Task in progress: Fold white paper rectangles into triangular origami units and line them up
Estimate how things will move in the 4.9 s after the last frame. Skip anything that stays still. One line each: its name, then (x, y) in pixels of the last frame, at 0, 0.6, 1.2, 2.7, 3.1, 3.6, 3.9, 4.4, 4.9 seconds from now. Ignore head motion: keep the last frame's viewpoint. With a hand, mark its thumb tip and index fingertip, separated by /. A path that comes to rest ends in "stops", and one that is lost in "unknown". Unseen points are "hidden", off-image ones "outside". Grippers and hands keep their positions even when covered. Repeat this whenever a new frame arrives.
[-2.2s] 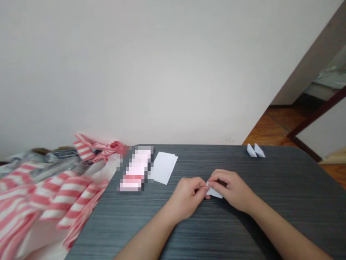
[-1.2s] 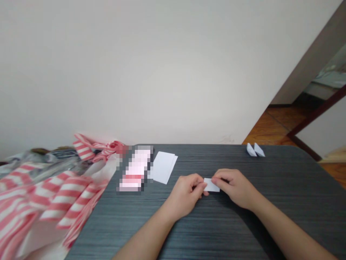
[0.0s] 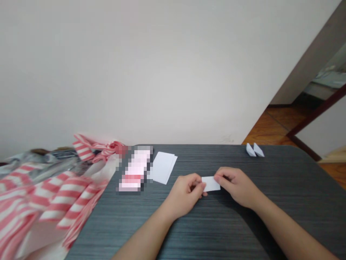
folded white paper: (210, 184) (206, 191) (208, 189) (206, 184) (206, 185) (208, 185) (210, 184) stops
left hand: (206, 184)/(204, 192) (204, 183)/(202, 195) (204, 181)/(207, 192) (204, 180)/(209, 186) (205, 179)/(210, 185) (206, 181)/(208, 190) (209, 188)/(211, 193) (208, 186)/(210, 195) (209, 193)/(213, 196)
right hand: (215, 177)/(218, 187) (210, 183)/(211, 191) (212, 180)/(215, 189) (212, 184)/(210, 179) (211, 193)/(210, 189) (212, 183)/(212, 188) (213, 179)/(213, 186) stops

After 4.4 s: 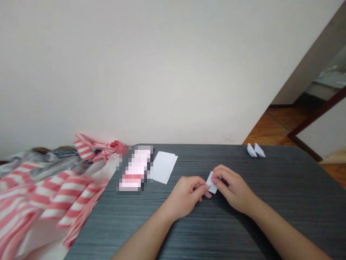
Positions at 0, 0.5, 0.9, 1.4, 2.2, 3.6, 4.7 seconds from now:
left hand: (209, 186)/(211, 196) (210, 194)/(213, 196) (208, 190)/(211, 197) (208, 187)/(210, 197) (209, 187)/(211, 199) (208, 186)/(209, 196) (211, 189)/(209, 198)
right hand: (214, 180)/(214, 186) (215, 178)/(216, 185) (215, 178)/(216, 185) (216, 178)/(216, 184) (214, 180)/(215, 185) (211, 184)/(213, 188) (211, 186)/(216, 196)

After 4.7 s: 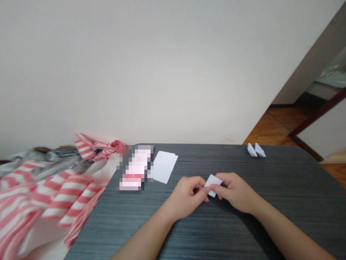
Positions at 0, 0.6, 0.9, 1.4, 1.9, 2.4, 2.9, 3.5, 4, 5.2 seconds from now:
left hand: (211, 189)/(209, 198) (204, 179)/(206, 191) (208, 185)/(207, 193) (207, 185)/(207, 199) (209, 188)/(207, 199) (207, 185)/(207, 198) (206, 185)/(206, 200) (206, 185)/(205, 198) (207, 186)/(206, 196) (204, 180)/(202, 196)
right hand: (211, 187)/(216, 196) (214, 181)/(220, 192) (214, 181)/(220, 191) (214, 181)/(220, 191) (210, 185)/(216, 195) (212, 184)/(216, 192) (211, 185)/(213, 191) (212, 184)/(215, 190) (213, 182)/(218, 190) (222, 180)/(212, 179)

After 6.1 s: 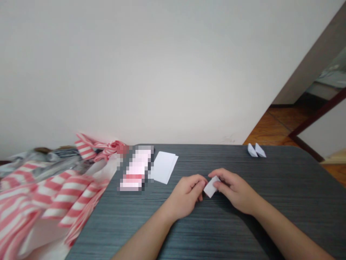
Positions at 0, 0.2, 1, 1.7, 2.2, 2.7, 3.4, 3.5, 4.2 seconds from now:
folded white paper: (211, 186) (210, 191) (208, 189) (204, 183) stops
right hand: (215, 184)/(209, 181) (212, 188)/(206, 178) (213, 185)/(206, 178) (213, 188)/(213, 192) (215, 183)/(215, 188) (214, 183)/(215, 187) (214, 181)/(217, 191) stops

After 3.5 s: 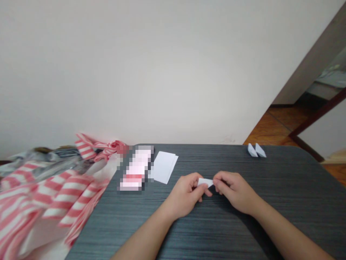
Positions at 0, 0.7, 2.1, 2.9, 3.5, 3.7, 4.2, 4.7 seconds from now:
left hand: (208, 185)/(208, 190) (208, 184)/(207, 189) (210, 187)/(210, 191) (207, 187)/(210, 197) (206, 187)/(207, 200) stops

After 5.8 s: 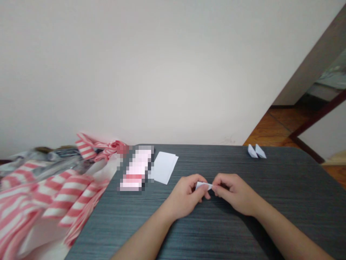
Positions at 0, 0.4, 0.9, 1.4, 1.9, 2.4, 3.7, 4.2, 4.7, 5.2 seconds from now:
folded white paper: (205, 186) (210, 187) (209, 187) (208, 186) (209, 190) (210, 195) (206, 184) (208, 187) (211, 195) (215, 192)
left hand: (209, 185)/(210, 191) (209, 187)/(211, 192) (210, 192)/(213, 189) (209, 189)/(212, 186) (208, 189)/(206, 190) (210, 190)/(206, 200) (207, 185)/(207, 195) (207, 188)/(208, 198) (209, 195)/(207, 205) (209, 188)/(210, 199)
right hand: (213, 187)/(215, 195) (213, 185)/(212, 191) (212, 187)/(208, 186) (212, 186)/(211, 188) (212, 184)/(214, 189) (211, 187)/(211, 192) (212, 186)/(219, 200) (211, 187)/(220, 199) (212, 187)/(214, 193) (215, 181)/(217, 189)

